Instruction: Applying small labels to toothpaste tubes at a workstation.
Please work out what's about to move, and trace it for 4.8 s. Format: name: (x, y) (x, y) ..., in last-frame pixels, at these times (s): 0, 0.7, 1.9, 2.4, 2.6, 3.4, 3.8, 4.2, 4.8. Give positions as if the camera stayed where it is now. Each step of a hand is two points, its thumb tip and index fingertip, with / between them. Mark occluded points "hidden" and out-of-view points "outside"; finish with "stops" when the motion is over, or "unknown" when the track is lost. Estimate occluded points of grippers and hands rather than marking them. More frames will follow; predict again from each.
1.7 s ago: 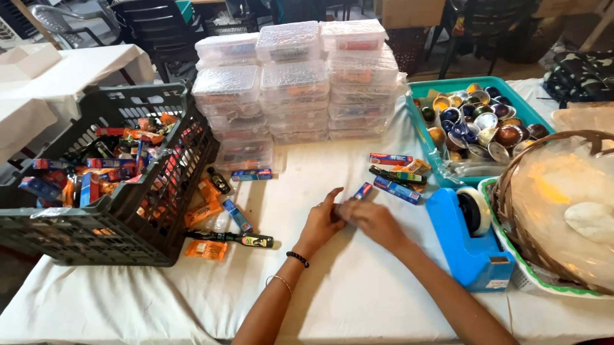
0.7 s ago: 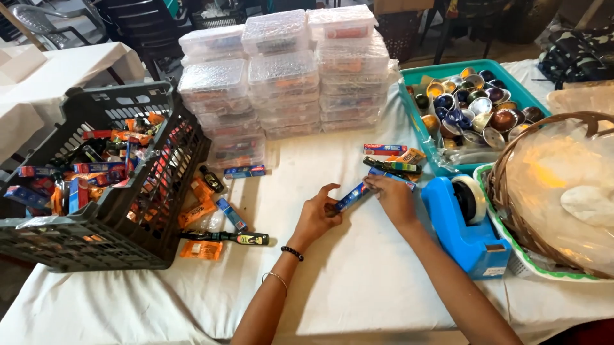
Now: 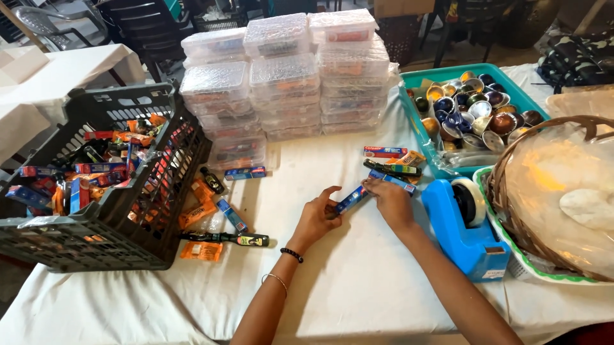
left hand: (339, 219)/(340, 189) (338, 220)/(340, 190) (337, 219)/(340, 189) (332, 209)/(342, 200) (331, 210)/(342, 198) (334, 218)/(332, 188) (337, 217)/(328, 190) (339, 219)/(337, 201) (338, 219)/(334, 200)
right hand: (374, 193)/(364, 183) (361, 206)/(343, 201) (361, 204)/(344, 198) (370, 190)/(366, 184) (366, 191)/(366, 186) (347, 212)/(337, 208) (352, 211)/(338, 206) (373, 191)/(369, 184) (352, 211)/(339, 204)

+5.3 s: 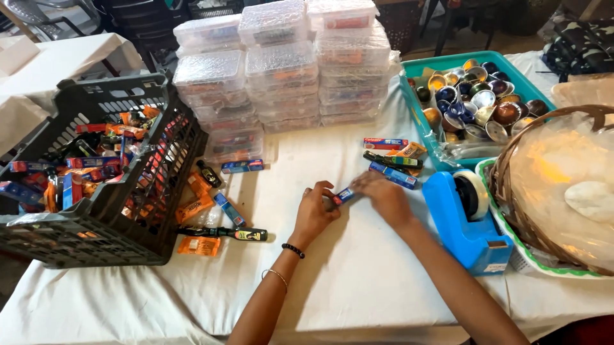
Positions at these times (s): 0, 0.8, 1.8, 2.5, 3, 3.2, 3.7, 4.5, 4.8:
left hand: (335, 212)/(331, 186) (337, 208)/(338, 180) (338, 213)/(327, 169) (340, 212)/(325, 167) (340, 209)/(327, 168) (339, 209)/(327, 168) (338, 209)/(331, 169) (338, 209)/(337, 174) (338, 209)/(336, 173)
right hand: (368, 191)/(352, 186) (362, 192)/(352, 186) (353, 213)/(335, 205) (358, 207)/(338, 200) (371, 187)/(356, 178) (363, 197)/(345, 190) (371, 188)/(355, 175) (369, 187)/(354, 178) (368, 197)/(352, 188)

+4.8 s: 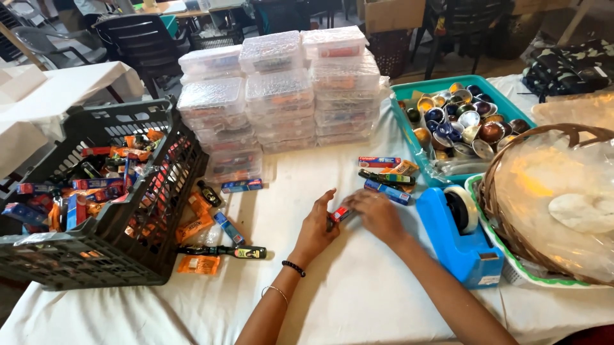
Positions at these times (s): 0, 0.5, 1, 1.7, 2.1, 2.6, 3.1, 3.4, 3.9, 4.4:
right hand: (364, 213)/(348, 204) (357, 209)/(340, 202) (349, 222)/(333, 215) (364, 206)/(345, 197) (350, 228)/(334, 220) (353, 217)/(336, 208) (369, 205)/(356, 184) (355, 214)/(343, 193) (346, 206)/(344, 187) (340, 221)/(333, 212)

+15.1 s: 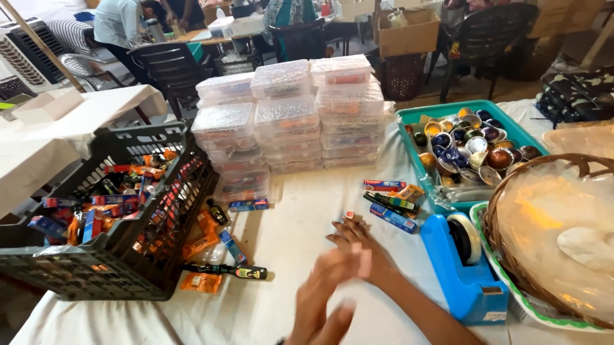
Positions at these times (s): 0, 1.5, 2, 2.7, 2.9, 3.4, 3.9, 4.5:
small red and blue toothpaste box: (349, 224) (346, 225) (338, 234) (345, 231) (348, 230) (346, 228) (342, 231) (350, 226)
left hand: (352, 294)/(358, 257) (335, 248)/(327, 216) (335, 248)/(326, 218) (336, 247)/(328, 216) (334, 248)/(328, 219) (330, 235)/(324, 218) (333, 243)/(329, 222) (332, 245)/(328, 218)
right hand: (338, 253)/(330, 238) (345, 250)/(335, 238) (363, 236)/(351, 221) (353, 247)/(345, 228) (356, 251)/(339, 239) (367, 219)/(366, 204) (359, 228)/(352, 212) (356, 243)/(346, 231)

